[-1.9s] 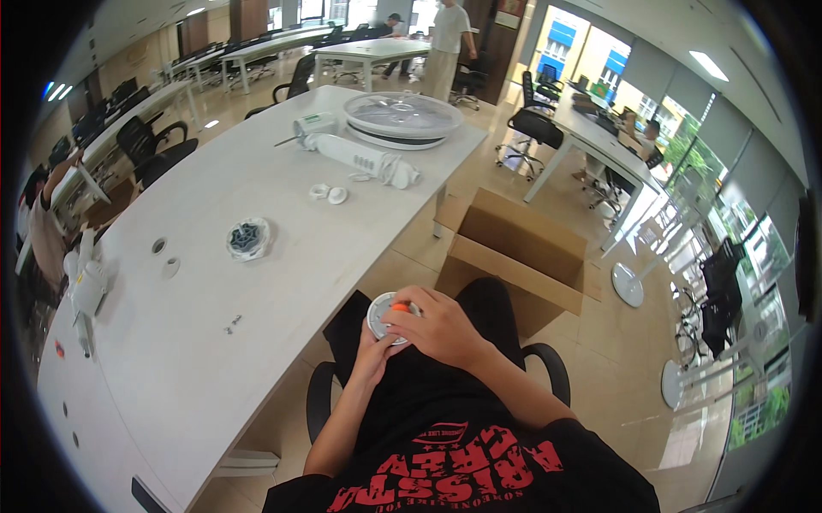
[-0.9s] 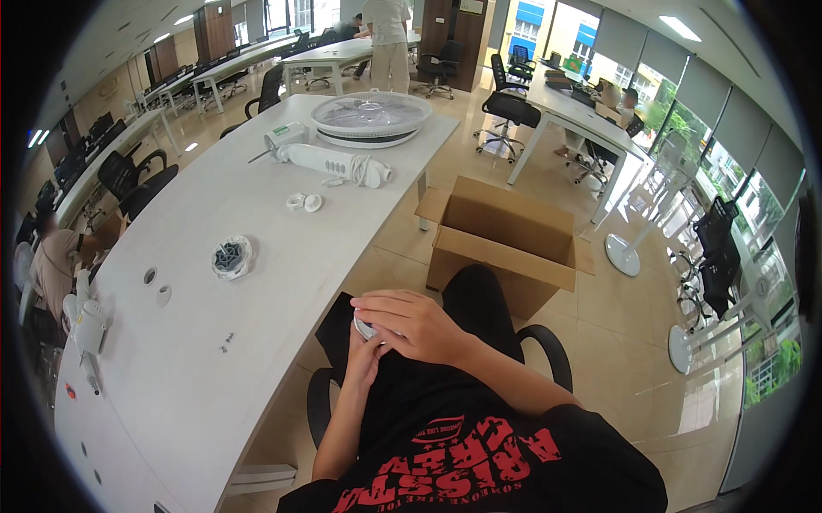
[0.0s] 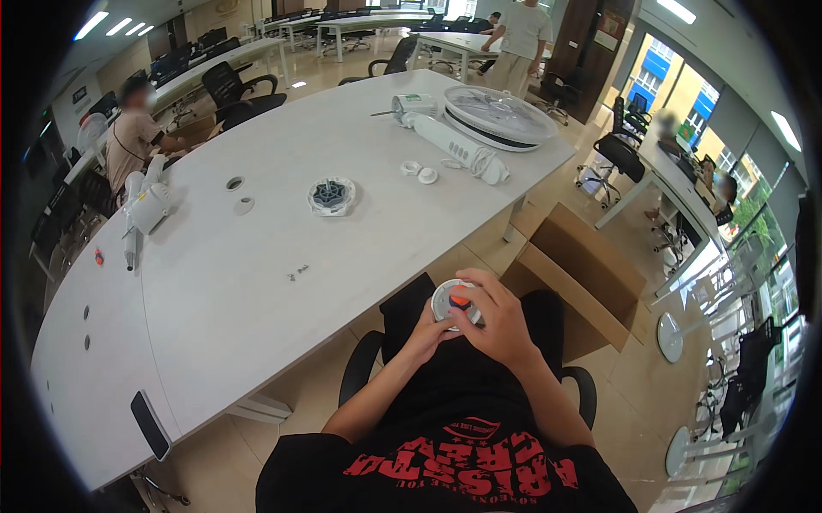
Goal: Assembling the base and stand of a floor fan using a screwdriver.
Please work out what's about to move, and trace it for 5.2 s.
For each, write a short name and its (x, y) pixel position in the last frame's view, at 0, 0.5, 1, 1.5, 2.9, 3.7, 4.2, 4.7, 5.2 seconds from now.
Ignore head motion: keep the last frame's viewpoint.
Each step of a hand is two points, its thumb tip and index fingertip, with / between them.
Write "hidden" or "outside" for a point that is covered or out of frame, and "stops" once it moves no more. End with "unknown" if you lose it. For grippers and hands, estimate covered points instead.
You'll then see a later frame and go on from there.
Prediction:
orange and blue screwdriver: (460, 301) (464, 307) (457, 310) (453, 319) (467, 299) (462, 318) (468, 323) (455, 318) (453, 324)
white fan stand tube with round end plate: (455, 304) (457, 304) (454, 304) (450, 308) (447, 303) (441, 309) (439, 311) (433, 302) (435, 305)
left hand: (458, 316)/(449, 293) (463, 318)/(454, 291) (459, 317)/(449, 292) (456, 321)/(443, 293) (449, 322)/(438, 294) (446, 323)/(435, 296) (446, 326)/(437, 297) (441, 321)/(431, 294) (438, 319)/(431, 295)
right hand: (460, 308)/(458, 293) (471, 309)/(469, 295) (466, 313)/(460, 297) (461, 322)/(455, 306) (474, 308)/(472, 292) (457, 326)/(457, 312) (464, 325)/(460, 311) (455, 328)/(451, 311) (450, 331)/(446, 319)

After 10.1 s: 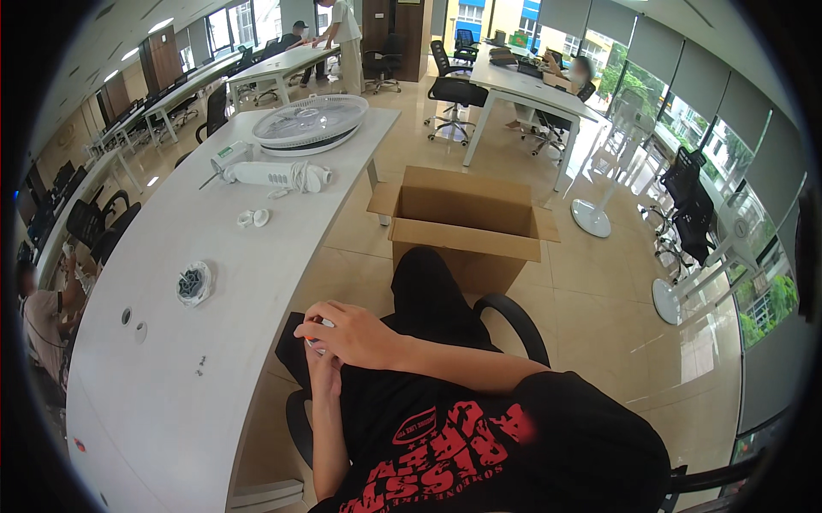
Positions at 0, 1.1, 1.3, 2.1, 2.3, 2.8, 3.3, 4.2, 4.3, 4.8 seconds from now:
orange and blue screwdriver: hidden (320, 336) (318, 336) (308, 321) (307, 321) (304, 321) (304, 317) (293, 314) (277, 311) (208, 342)
white fan stand tube with round end plate: (320, 335) (337, 324) (333, 326) (335, 324) (336, 325) (335, 324) (335, 324) (338, 323) (337, 322) (337, 334)
left hand: (334, 336)/(320, 321) (348, 335)/(327, 317) (343, 336)/(323, 319) (316, 330)/(324, 316) (315, 330)/(324, 316) (315, 330)/(324, 316) (315, 331)/(323, 316) (331, 334)/(323, 315) (330, 333)/(323, 315) (319, 325)/(325, 311)
right hand: (318, 346)/(301, 330) (329, 335)/(307, 325) (326, 338)/(306, 326) (317, 322)/(300, 305) (315, 323)/(299, 306) (316, 320)/(295, 307) (318, 315)/(294, 304) (308, 313)/(283, 301) (292, 311)/(269, 295) (218, 346)/(206, 327)

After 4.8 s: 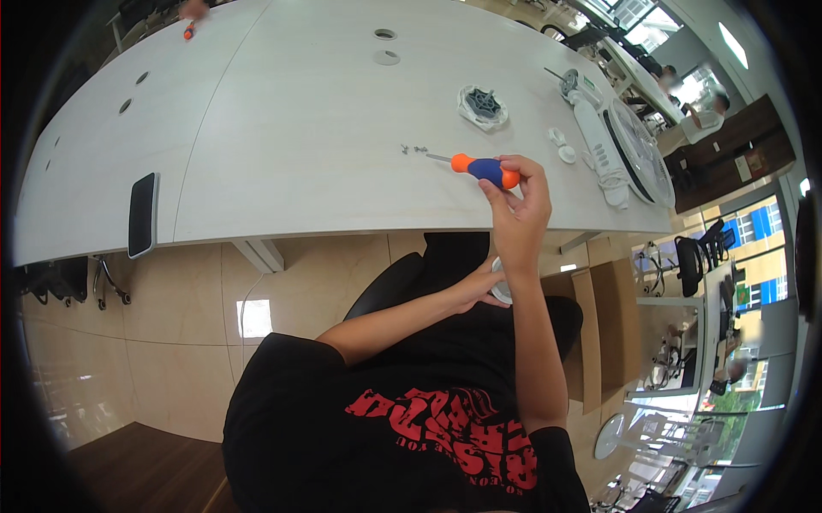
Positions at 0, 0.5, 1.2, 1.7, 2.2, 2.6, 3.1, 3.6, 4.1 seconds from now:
orange and blue screwdriver: (482, 169) (450, 160) (505, 170) (604, 280) (589, 288) (603, 298) (617, 313) (622, 325) (612, 308)
white fan stand tube with round end plate: (503, 281) (518, 275) (509, 279) (498, 270) (493, 268) (504, 274) (526, 280) (541, 292) (539, 289)
small metal screw: (423, 149) (423, 149) (478, 150) (595, 262) (571, 284) (588, 293) (613, 307) (606, 300) (592, 281)
left hand: (513, 265)/(514, 257) (510, 269)/(513, 274) (500, 274)/(502, 265) (503, 283)/(498, 257) (505, 278)/(495, 249) (516, 285)/(507, 252) (533, 291)/(530, 266) (548, 286)/(544, 279) (545, 286)/(540, 277)
right hand: (482, 182)/(501, 164) (451, 170)/(469, 152) (499, 184)/(520, 166) (596, 292)/(621, 280) (581, 300)/(603, 282) (595, 308)/(617, 293) (606, 319)/(627, 310) (618, 332)/(638, 325) (611, 314)/(629, 307)

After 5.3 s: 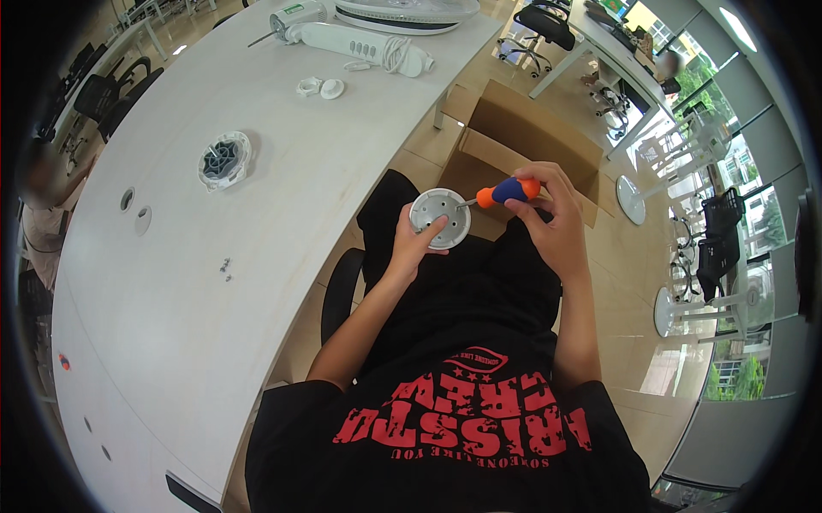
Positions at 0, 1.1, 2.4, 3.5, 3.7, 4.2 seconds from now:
orange and blue screwdriver: (505, 192) (496, 198) hidden (440, 203) stops
white fan stand tube with round end plate: (441, 218) (431, 221) (419, 225) hidden hidden hidden
left hand: (445, 216)/(430, 206) (446, 219)/(426, 206) (436, 220)/(419, 204) (430, 209)/(419, 188) stops
right hand: (510, 200)/(519, 176) (505, 211)/(515, 185) (447, 223)/(423, 188) (434, 227)/(428, 207) (439, 232)/(435, 212) (431, 228)/(427, 212)

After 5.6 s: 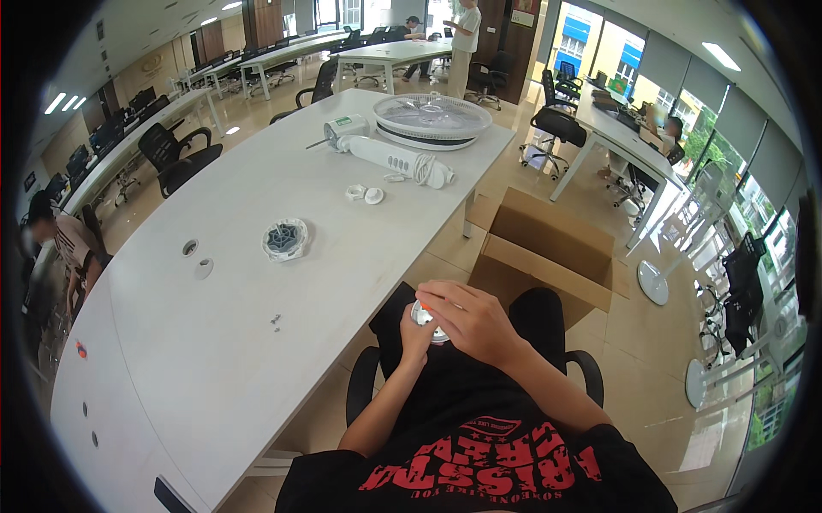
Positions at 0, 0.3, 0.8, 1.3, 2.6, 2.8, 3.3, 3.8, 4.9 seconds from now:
orange and blue screwdriver: (425, 307) (423, 320) (422, 328) (432, 314) (447, 295) (454, 294) (472, 292) (489, 290) (522, 272)
white fan stand tube with round end plate: (430, 321) (421, 324) (419, 329) (426, 322) (433, 318) (431, 317) (444, 313) (471, 312) (502, 306)
left hand: (438, 311)/(428, 302) (425, 318)/(414, 307) (426, 321)/(411, 311) (433, 317)/(419, 307) (440, 316)/(429, 302) (443, 313)/(432, 301) (454, 308)/(445, 298) (480, 309)/(469, 299) (506, 301)/(498, 296)
right hand: (430, 313)/(425, 302) (424, 328)/(414, 312) (421, 336)/(411, 320) (434, 318)/(423, 303) (444, 314)/(433, 298) (444, 308)/(435, 296) (457, 303)/(451, 287) (490, 292)/(489, 281) (525, 274)/(526, 261)

